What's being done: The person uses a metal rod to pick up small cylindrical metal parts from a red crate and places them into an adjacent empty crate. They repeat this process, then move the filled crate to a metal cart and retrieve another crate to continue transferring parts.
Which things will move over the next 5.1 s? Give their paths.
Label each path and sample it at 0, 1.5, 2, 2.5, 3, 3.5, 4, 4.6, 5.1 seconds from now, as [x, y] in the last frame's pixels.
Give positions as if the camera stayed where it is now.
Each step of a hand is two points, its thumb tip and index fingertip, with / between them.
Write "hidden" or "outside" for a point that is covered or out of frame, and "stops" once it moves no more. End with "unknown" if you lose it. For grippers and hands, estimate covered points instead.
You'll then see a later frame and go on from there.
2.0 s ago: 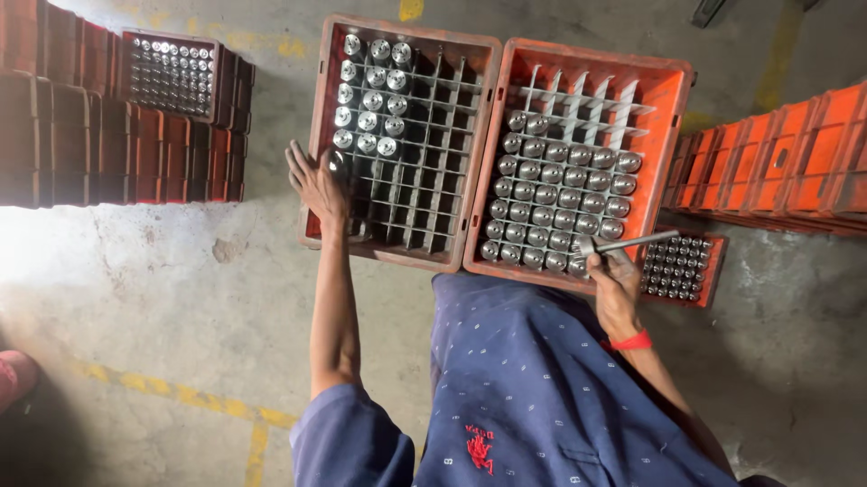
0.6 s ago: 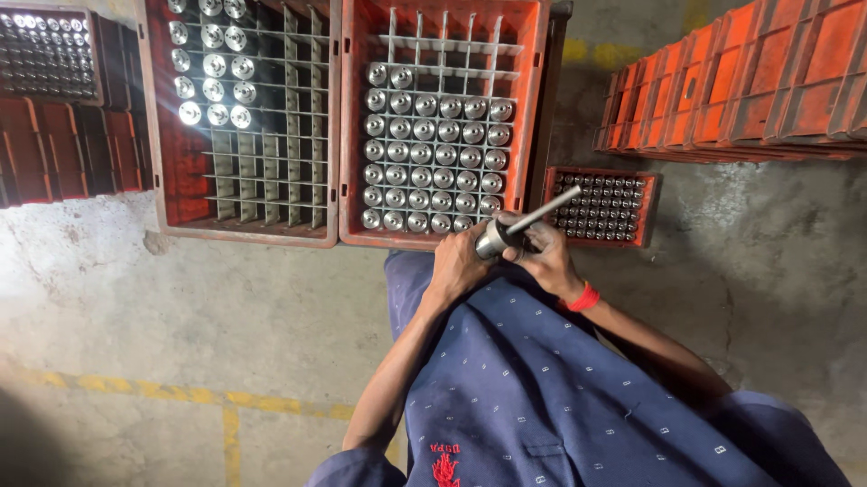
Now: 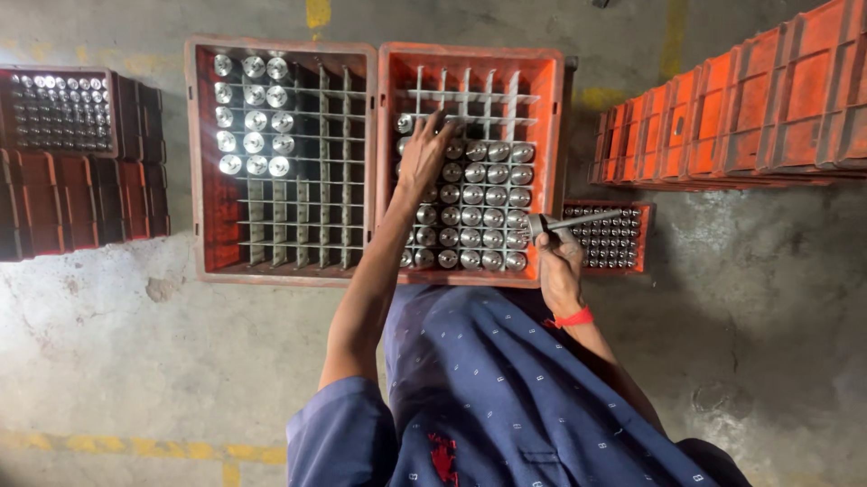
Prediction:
metal rod gauge with round head: [572, 221] [486, 235] [587, 206] [564, 229] [526, 237] [486, 223] [533, 223] [573, 222] [523, 226]
shiny cylindrical metal part: [279, 165] [452, 260] [469, 164] [470, 135] stops
shiny cylindrical metal part: [256, 164] [256, 164] [256, 164] [256, 164] [252, 178] [438, 256] [484, 264] [495, 137] [492, 137]
left hand: [442, 140]/[461, 114] [451, 268]/[442, 251] [480, 177]/[459, 141] [368, 163]/[373, 145] [237, 188]/[209, 171] [431, 266]/[421, 248] [496, 276]/[484, 251] [477, 161]/[494, 127] [214, 167]/[185, 149]
right hand: [536, 239]/[540, 217] [458, 265]/[462, 232] [550, 224]/[556, 202] [531, 249]/[535, 227] [494, 256]/[498, 235] [452, 259]/[454, 229] [509, 255]/[507, 230] [542, 241]/[542, 223] [493, 247]/[495, 230]

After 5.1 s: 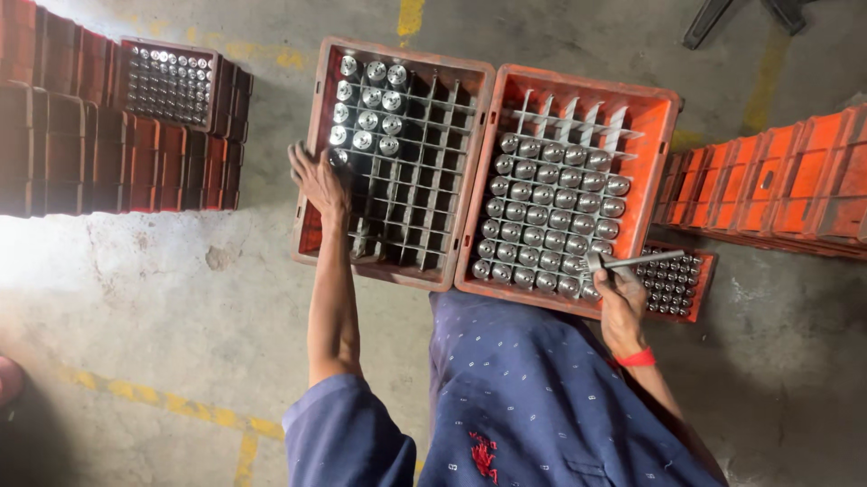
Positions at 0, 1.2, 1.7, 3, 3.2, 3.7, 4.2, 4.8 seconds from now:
metal rod gauge with round head: [633, 260] [677, 256] [687, 270] [603, 245] [605, 262] [697, 246] [645, 267] [613, 267]
shiny cylindrical metal part: [337, 158] [559, 266] [621, 170] stops
shiny cylindrical metal part: [387, 146] [387, 146] [387, 146] [519, 270] [532, 283] [522, 167] [508, 117] [507, 118]
left hand: [345, 157]/[326, 137] [602, 286]/[584, 257] [624, 192]/[652, 171] [536, 285]/[529, 265] [558, 299]/[552, 274] [535, 182]/[527, 147] [503, 139]/[532, 102] [506, 118]/[528, 97]
right hand: [597, 275]/[600, 259] [640, 273]/[640, 253] [647, 281]/[653, 262] [565, 273]/[566, 248] [574, 292]/[575, 262] [653, 257]/[657, 239] [606, 279]/[610, 262] [579, 277]/[584, 260]

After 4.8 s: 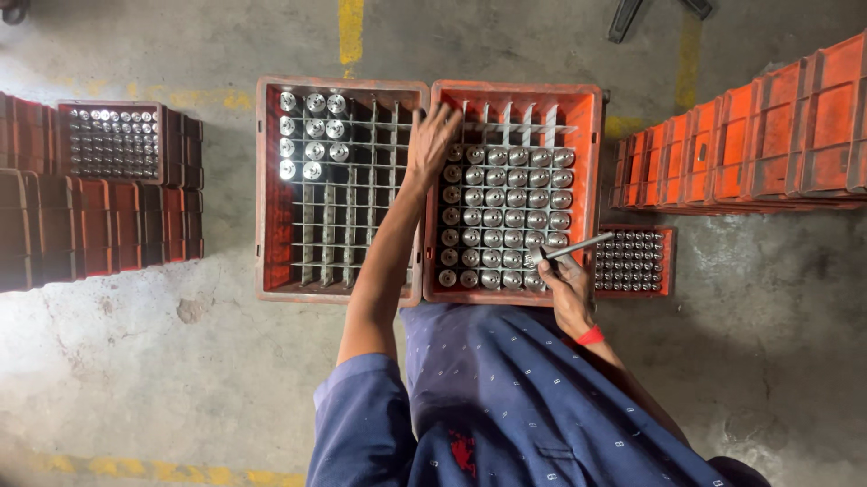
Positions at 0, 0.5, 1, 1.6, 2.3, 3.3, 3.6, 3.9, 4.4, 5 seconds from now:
metal rod gauge with round head: [569, 249] [563, 244] [542, 245] [540, 243] [594, 227] [548, 251] [528, 235] [547, 254] [637, 232] [590, 253]
shiny cylindrical metal part: [312, 170] [312, 170] [338, 215] [489, 267] [474, 131] stops
shiny cylindrical metal part: [287, 169] [287, 169] [287, 169] [287, 169] [287, 169] [288, 206] [465, 268] [501, 284] [493, 148] [495, 137]
left hand: [445, 124]/[462, 102] [319, 168]/[292, 151] [355, 205]/[353, 199] [506, 278]/[496, 263] [471, 147]/[488, 112] [311, 205]/[296, 187] [480, 279]/[472, 261] [519, 300]/[510, 278] [506, 162]/[498, 128] [349, 165]/[334, 138]
right hand: [540, 263]/[542, 247] [532, 265]/[535, 246] [518, 270]/[518, 248] [514, 273]/[515, 246] [559, 241]/[560, 227] [517, 274]/[519, 253] [500, 268]/[501, 245] [527, 289]/[522, 262] [603, 245]/[603, 229] [558, 268]/[559, 252]

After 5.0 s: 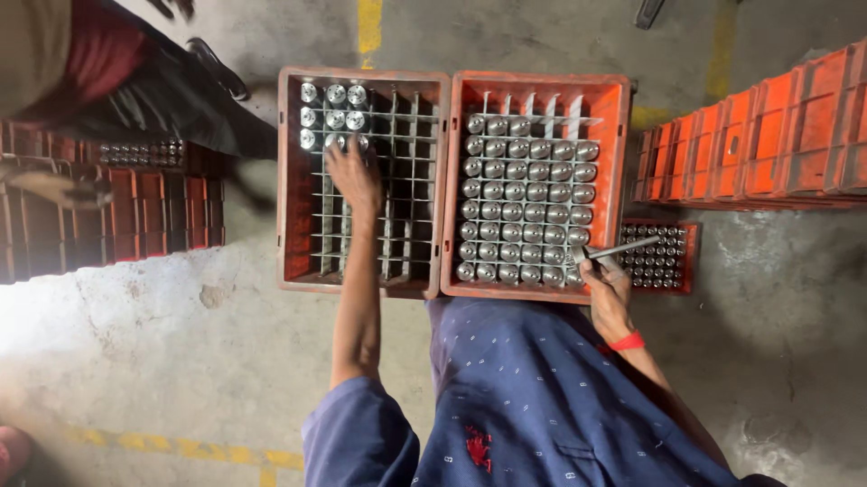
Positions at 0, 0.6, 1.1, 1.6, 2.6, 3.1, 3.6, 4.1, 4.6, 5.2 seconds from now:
metal rod gauge with round head: [614, 249] [563, 244] [566, 250] [654, 218] [597, 245] [571, 220] [612, 216] [621, 224] [603, 235] [582, 236]
shiny cylindrical metal part: [358, 142] [380, 191] [516, 274] [525, 143] [540, 125] stops
shiny cylindrical metal part: [333, 142] [333, 142] [333, 142] [333, 142] [325, 145] [496, 248] [524, 241] [566, 125] stops
shiny cylindrical metal part: [308, 139] [308, 139] [308, 139] [308, 139] [308, 139] [308, 139] [308, 139] [308, 139] [305, 137] [349, 190]
left hand: [371, 156]/[356, 129] [415, 188]/[401, 188] [534, 291]/[528, 267] [541, 158]/[534, 124] [334, 150]/[312, 134] [516, 257]/[504, 241] [552, 260]/[537, 229] [567, 137]/[591, 105] [304, 123]/[289, 110] [367, 171]/[375, 169]
right hand: [580, 263]/[582, 247] [535, 267]/[536, 245] [543, 283]/[540, 253] [617, 234]/[618, 215] [561, 262]/[565, 244] [534, 250]/[537, 227] [584, 233]/[582, 218] [588, 237]/[589, 222] [570, 250]/[573, 236] [550, 255]/[552, 242]

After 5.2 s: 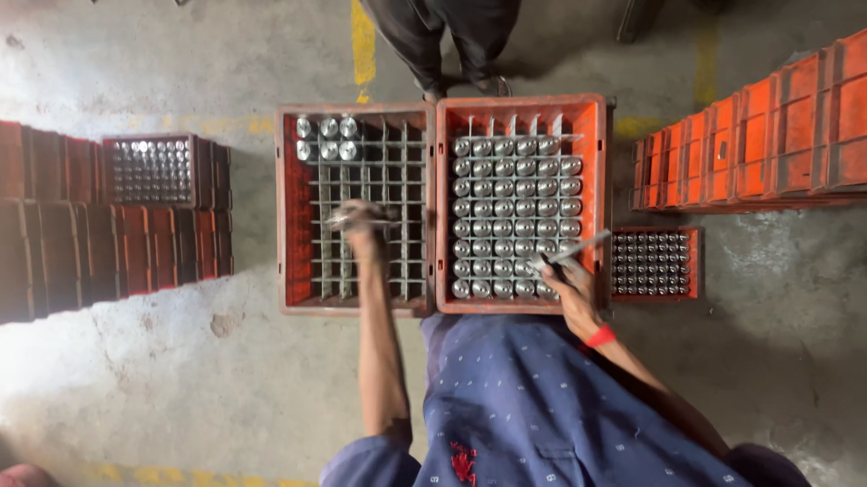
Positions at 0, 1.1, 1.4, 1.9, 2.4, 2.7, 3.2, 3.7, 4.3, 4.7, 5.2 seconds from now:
metal rod gauge with round head: [572, 252] [649, 229] [629, 244] [591, 253] [549, 250] [548, 240] [589, 239] [606, 243] [572, 259] [538, 249] [548, 258]
shiny cylindrical metal part: [345, 219] [550, 157] [570, 146] stops
shiny cylindrical metal part: [348, 150] [348, 150] [348, 150] [349, 150] [382, 210] [490, 278] [518, 273] [462, 126] stops
shiny cylindrical metal part: [328, 150] [328, 150] [328, 150] [328, 150] [328, 150] [328, 150] [328, 150] [328, 150] [324, 151] [395, 221] [509, 289]
left hand: [357, 201]/[366, 199] [568, 174]/[563, 139] [567, 163]/[577, 137] [353, 148]/[332, 127] [415, 202]/[408, 200] [499, 287]/[489, 268] [541, 286]/[521, 259] [449, 155]/[469, 112] [330, 145]/[307, 131] [420, 220]/[413, 229] [524, 302]/[516, 282]
right hand: [542, 272]/[543, 259] [613, 243]/[614, 227] [592, 255]/[594, 241] [557, 268]/[560, 253] [525, 273]/[526, 252] [518, 273]/[517, 251] [561, 260]/[559, 244] [574, 259]/[576, 241] [543, 277]/[547, 261] [509, 275]/[512, 255] [528, 293]/[524, 268]

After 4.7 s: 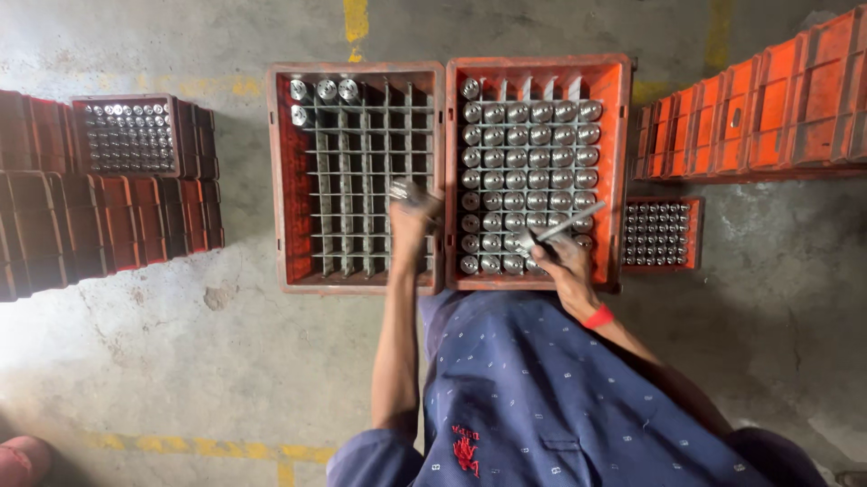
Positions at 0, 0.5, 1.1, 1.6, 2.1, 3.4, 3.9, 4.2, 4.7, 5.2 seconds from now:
metal rod gauge with round head: [562, 225] [576, 235] [669, 218] [621, 234] [587, 238] [679, 208] [649, 221] [642, 231] [592, 237] [555, 217]
shiny cylindrical metal part: [405, 193] [525, 265] [497, 97] [491, 90] stops
shiny cylindrical metal part: [299, 115] [299, 115] [299, 115] [300, 115] [283, 141] [527, 200] [517, 91] stops
shiny cylindrical metal part: [348, 89] [348, 89] [348, 89] [348, 89] [348, 89] [348, 89] [348, 89] [348, 89] [342, 95] [461, 226]
left hand: [439, 194]/[430, 203] [547, 280]/[538, 259] [510, 125]/[519, 71] [319, 113]/[294, 93] [296, 133]/[264, 125] [551, 214]/[542, 183] [510, 118]/[524, 76] [399, 103]/[386, 94] [354, 84]/[326, 70] [481, 232]/[470, 229]
right hand: [531, 252]/[533, 230] [554, 271]/[549, 245] [634, 230]/[632, 214] [588, 248]/[589, 234] [554, 254]/[557, 237] [638, 220]/[636, 207] [613, 233]/[616, 217] [603, 244]/[603, 231] [558, 254]/[562, 239] [527, 250]/[528, 227]

